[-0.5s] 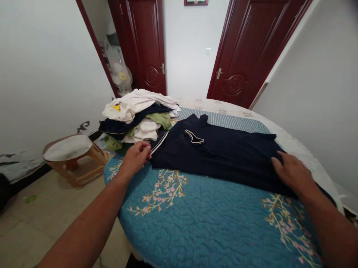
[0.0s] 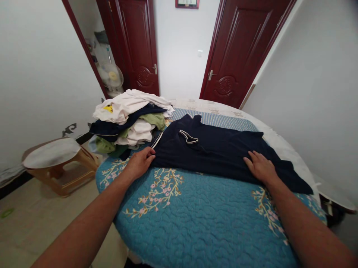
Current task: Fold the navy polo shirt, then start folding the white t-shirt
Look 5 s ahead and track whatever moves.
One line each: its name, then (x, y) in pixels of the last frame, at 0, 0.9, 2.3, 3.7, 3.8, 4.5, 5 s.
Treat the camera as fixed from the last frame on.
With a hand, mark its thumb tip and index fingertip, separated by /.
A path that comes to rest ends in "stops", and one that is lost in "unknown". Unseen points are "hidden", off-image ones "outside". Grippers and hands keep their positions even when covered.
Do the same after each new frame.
navy polo shirt: (215, 150) (215, 149) (211, 147) (210, 149) (210, 149) stops
left hand: (155, 156)/(155, 155) (173, 144)/(171, 138) (169, 142)/(170, 139) (183, 149)/(181, 141) stops
right hand: (244, 158)/(247, 152) (220, 149)/(219, 140) (202, 141)/(202, 139) (222, 137)/(226, 133) (222, 137)/(226, 133) (222, 135)/(226, 131) (228, 133)/(230, 130)

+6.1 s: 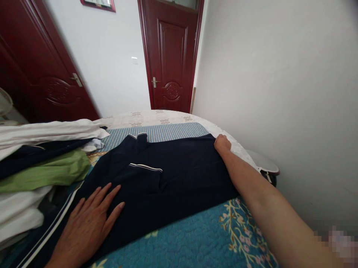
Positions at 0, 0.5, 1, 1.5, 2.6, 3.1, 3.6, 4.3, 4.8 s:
left hand: (119, 207)/(120, 187) (120, 207)/(120, 187) (121, 206)/(121, 187) (120, 205)/(115, 186) (121, 174)/(108, 168) (131, 173)/(121, 164) (128, 173)/(125, 170) (121, 170)/(115, 169) (120, 174)/(124, 162)
right hand: (218, 139)/(218, 139) (199, 144)/(199, 142) (197, 139)/(198, 136) (195, 143)/(196, 141) (169, 173)/(168, 163) (174, 168)/(174, 158) (224, 154)/(223, 149) (228, 156)/(228, 155) (233, 157)/(233, 151)

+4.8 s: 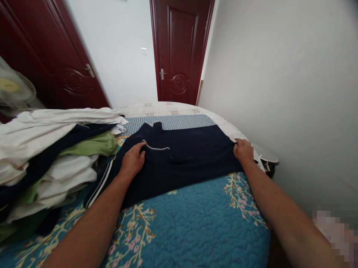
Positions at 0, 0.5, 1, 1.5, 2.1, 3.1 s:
navy polo shirt: (173, 158) (176, 158) (178, 156) (172, 154) (173, 150) (176, 159)
left hand: (144, 151)/(145, 143) (165, 157)/(171, 150) (166, 158)/(167, 157) (169, 161)/(164, 148) (169, 160)/(161, 149) (153, 149)/(147, 144)
right hand: (236, 144)/(236, 139) (204, 157)/(201, 155) (207, 154)/(205, 151) (217, 147)/(219, 141) (229, 152)/(232, 146) (207, 136)/(211, 132)

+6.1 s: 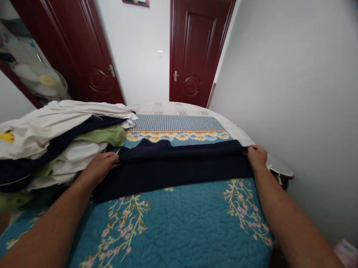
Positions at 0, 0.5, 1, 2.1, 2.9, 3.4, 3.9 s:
left hand: (124, 158)/(119, 163) (128, 160)/(124, 164) (128, 163)/(125, 166) (124, 155)/(126, 155) (128, 148)/(126, 151) (136, 145)/(133, 146) (141, 152)/(137, 149)
right hand: (251, 150)/(249, 147) (254, 151)/(247, 148) (246, 150)/(248, 156) (237, 145)/(238, 143) (242, 140)/(241, 140) (225, 141)/(223, 139) (173, 143)/(173, 142)

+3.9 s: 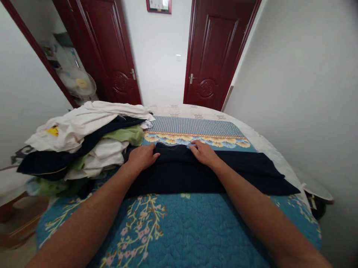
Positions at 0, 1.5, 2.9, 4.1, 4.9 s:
navy polo shirt: (196, 171) (188, 170) (192, 171) (193, 167) (192, 171)
left hand: (158, 153)/(155, 150) (160, 166)/(160, 165) (159, 178)/(163, 177) (165, 161)/(164, 162) unknown
right hand: (191, 146)/(190, 145) (198, 178)/(190, 178) (219, 170)/(214, 167) (176, 186)/(175, 180) (191, 162)/(190, 159)

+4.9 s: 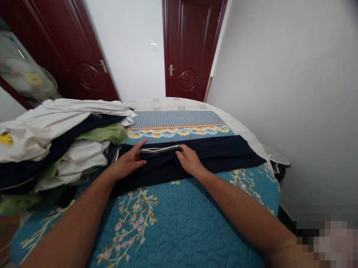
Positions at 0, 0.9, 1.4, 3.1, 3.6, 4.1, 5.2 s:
right hand: (178, 152)/(176, 150) (177, 156)/(174, 150) (186, 150)/(187, 145) unknown

